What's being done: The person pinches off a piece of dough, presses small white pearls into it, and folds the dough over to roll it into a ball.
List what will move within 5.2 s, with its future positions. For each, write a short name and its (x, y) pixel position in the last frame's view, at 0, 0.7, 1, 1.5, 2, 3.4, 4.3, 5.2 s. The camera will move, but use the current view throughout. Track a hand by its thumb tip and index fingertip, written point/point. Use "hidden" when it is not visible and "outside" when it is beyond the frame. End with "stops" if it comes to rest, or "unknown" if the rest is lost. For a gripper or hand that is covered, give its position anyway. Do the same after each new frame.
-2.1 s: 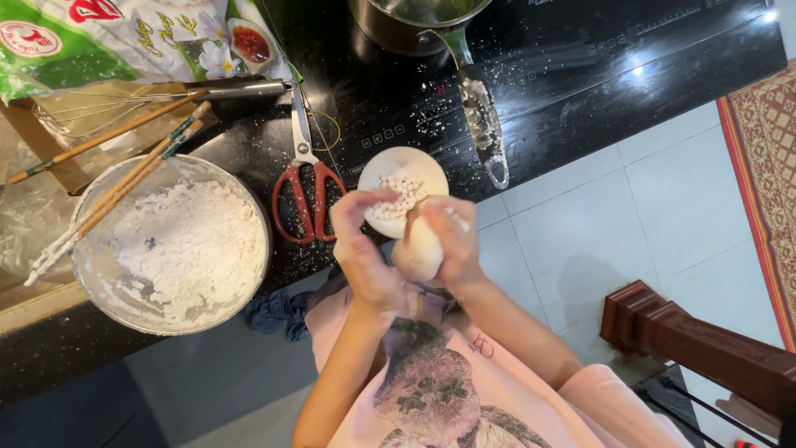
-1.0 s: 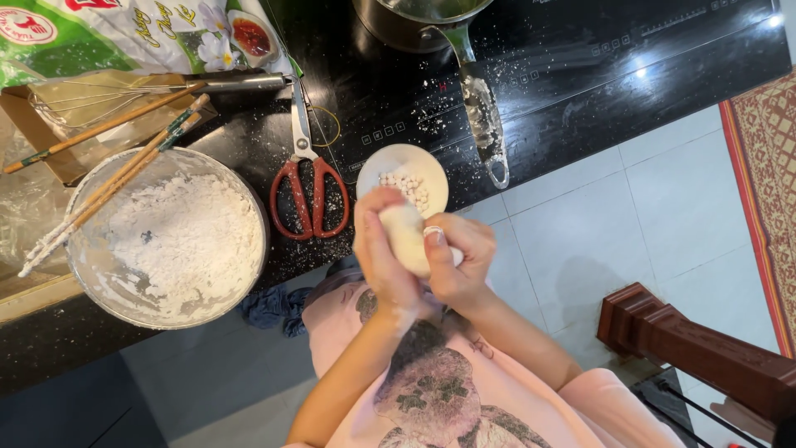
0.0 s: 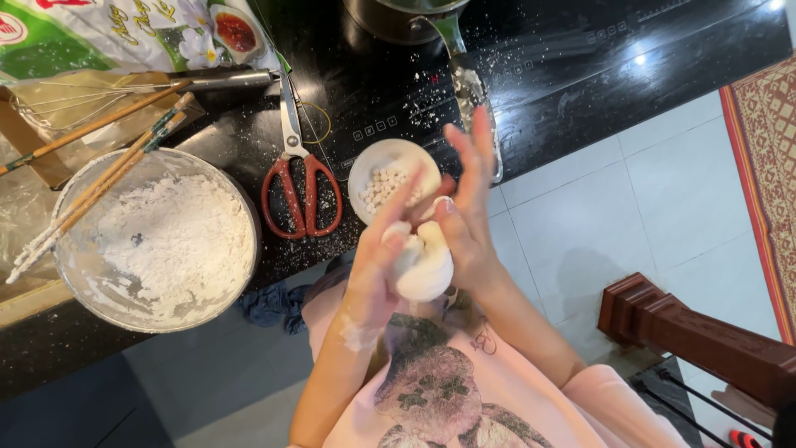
large white dough lump: (423, 265) (343, 286) (332, 280) (327, 272) (341, 270) (347, 267) (416, 216) (400, 258)
left hand: (399, 238)/(420, 178) (302, 226)/(312, 255) (299, 227)/(305, 256) (290, 224)/(301, 235) (300, 234)/(310, 246) (300, 238)/(306, 249) (375, 241)/(384, 204) (358, 203)/(370, 234)
right hand: (445, 204)/(444, 133) (386, 325)/(385, 271) (376, 297)/(378, 282) (379, 291)/(386, 235) (385, 274)/(377, 266) (420, 306)/(383, 210) (456, 163)/(433, 195) (418, 192)/(385, 228)

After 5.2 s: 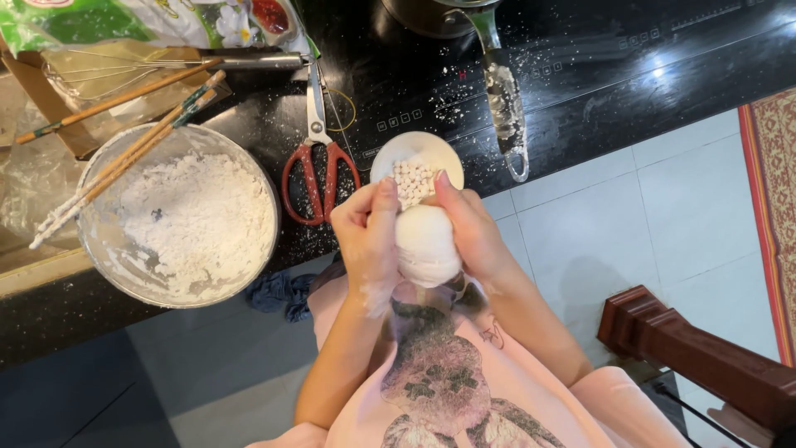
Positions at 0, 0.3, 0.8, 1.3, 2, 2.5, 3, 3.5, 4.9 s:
large white dough lump: (425, 244) (407, 251) (417, 262) (376, 240) (430, 235) (434, 231) (432, 239) (406, 261) (350, 199)
left hand: (388, 186)/(396, 218) (397, 215)/(376, 236) (393, 221)/(419, 150) (347, 185)/(373, 206) (406, 191)/(426, 208) (407, 205)/(407, 233) (415, 208)/(407, 235) (395, 215)/(398, 209) (276, 213)/(319, 169)
right hand: (446, 179)/(411, 213) (443, 194)/(426, 222) (473, 216)/(447, 135) (437, 195)/(416, 185) (447, 221)/(445, 205) (504, 221)/(462, 162) (459, 228)/(455, 220) (432, 252)/(428, 217) (393, 316)/(376, 280)

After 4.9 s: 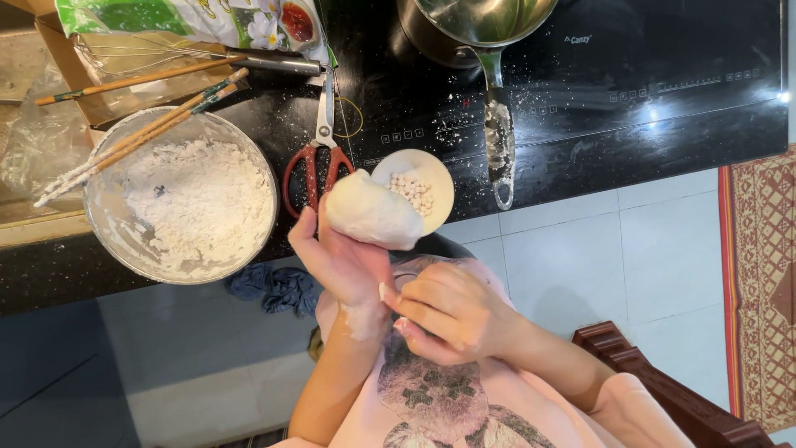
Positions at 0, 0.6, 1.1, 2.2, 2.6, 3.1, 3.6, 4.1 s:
large white dough lump: (372, 212) (368, 214) (369, 225) (362, 221) (360, 220) (348, 224) (338, 233) (364, 245)
small white dough piece: (384, 291) (436, 253) (434, 251) (462, 226) (463, 182) (413, 204) hidden hidden
left hand: (301, 214)/(346, 179) (304, 214)/(342, 188) (312, 226)/(341, 202) (308, 218)/(336, 198) (307, 216)/(334, 198) (293, 221)/(323, 203) (284, 228)/(312, 209) (325, 206)/(360, 217)
right hand: (399, 328)/(389, 293) (431, 271)/(444, 241) (445, 242)/(439, 264) (473, 201)/(461, 220) (461, 203)/(466, 183) (423, 195)/(423, 167) (383, 180)/(373, 155) (402, 230)/(396, 207)

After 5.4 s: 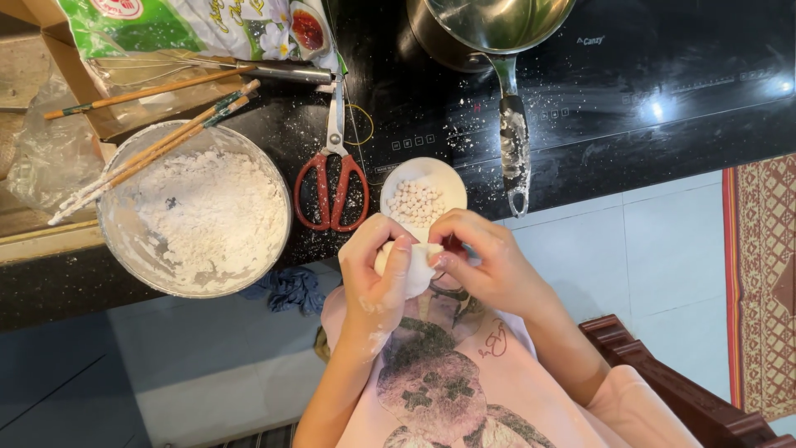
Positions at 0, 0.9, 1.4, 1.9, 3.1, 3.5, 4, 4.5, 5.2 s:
large white dough lump: (410, 266) (398, 265) (388, 268) (379, 271) (369, 271) (362, 277) (352, 281) (356, 278) (362, 256)
small white dough piece: hidden (446, 234) (432, 242) (480, 218) (451, 218) (417, 203) hidden hidden hidden
left hand: (405, 237)/(403, 251) (390, 228)/(397, 245) (379, 228)/(389, 248) (363, 232)/(378, 250) (347, 230)/(365, 247) (339, 238)/(359, 253) (322, 240)/(349, 255) (320, 236)/(353, 252) (320, 220)/(350, 228)
right hand: (436, 255)/(438, 241) (445, 239)/(458, 211) (436, 247)/(449, 242) (474, 220)/(465, 235) (445, 215)/(449, 181) (427, 212)/(417, 181) (406, 213)/(392, 192) (399, 206)/(396, 186) (397, 288)/(397, 253)

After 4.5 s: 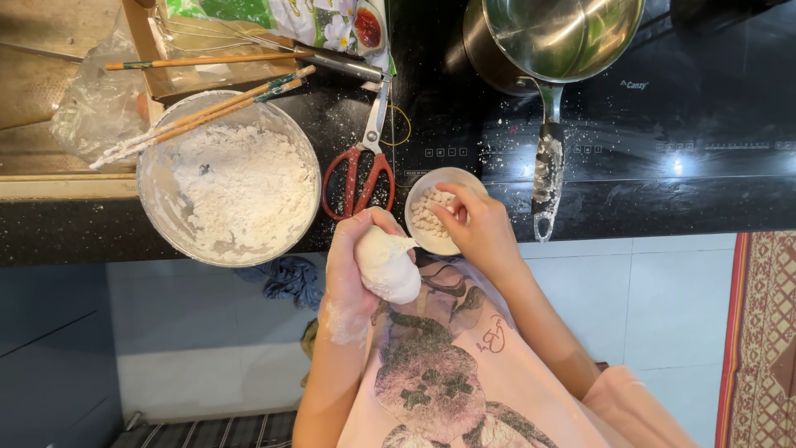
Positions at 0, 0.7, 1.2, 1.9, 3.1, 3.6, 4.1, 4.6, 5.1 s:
large white dough lump: (388, 264) (398, 243) (402, 249) (403, 240) (442, 252) (434, 243) (390, 227) (443, 209) (447, 216)
small white dough piece: hidden hidden hidden hidden hidden (491, 235) (527, 226) (429, 265) (425, 264)
left hand: (361, 216)/(390, 237) (363, 201)/(390, 214) (363, 205)/(386, 222) (358, 187)/(388, 205) (409, 214)/(427, 227) (394, 208)/(413, 219) (330, 202)/(367, 201) (375, 201)/(429, 180) (371, 181)/(452, 171)
right hand: (436, 205)/(437, 184) (427, 280)/(435, 245) (445, 278)/(455, 265) (463, 279)/(473, 233) (494, 234)/(484, 242) (496, 240)/(496, 219) (531, 227)/(546, 202) (440, 273)/(442, 257) (427, 325)/(432, 264)

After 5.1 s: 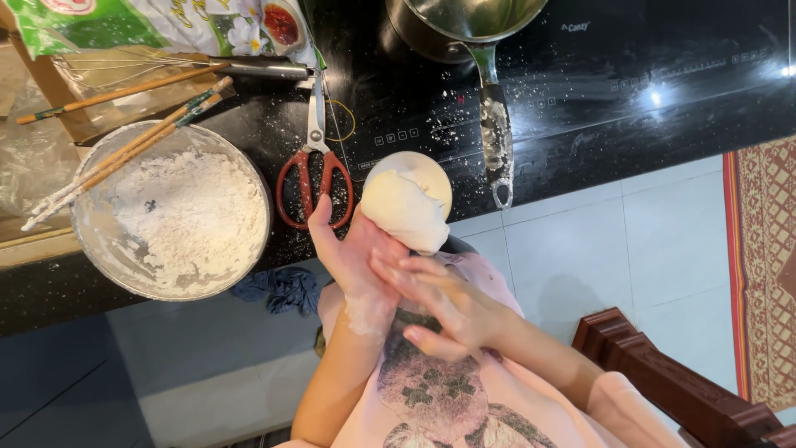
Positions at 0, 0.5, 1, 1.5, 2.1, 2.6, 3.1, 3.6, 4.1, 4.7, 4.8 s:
large white dough lump: (403, 212) (387, 204) (404, 212) (388, 211) (435, 222) (333, 220) (341, 217) (367, 212) (342, 180) (369, 253) (365, 258)
left hand: (317, 194)/(398, 165) (303, 200)/(374, 174) (321, 200)/(388, 177) (317, 201)/(382, 179) (349, 220)/(379, 199) (315, 282)/(292, 214) (338, 303)/(300, 229) (377, 297)/(340, 225) (345, 225)/(303, 181) (320, 203)/(342, 232) (316, 207)/(336, 238)
right hand: (407, 326)/(394, 267) (429, 314)/(428, 268) (414, 323)/(433, 272) (411, 311)/(407, 263) (353, 258)/(357, 197) (511, 229)/(416, 175) (512, 195)/(407, 154) (485, 256)/(427, 156) (479, 229)/(465, 136) (414, 288)/(408, 244) (406, 291)/(402, 255)

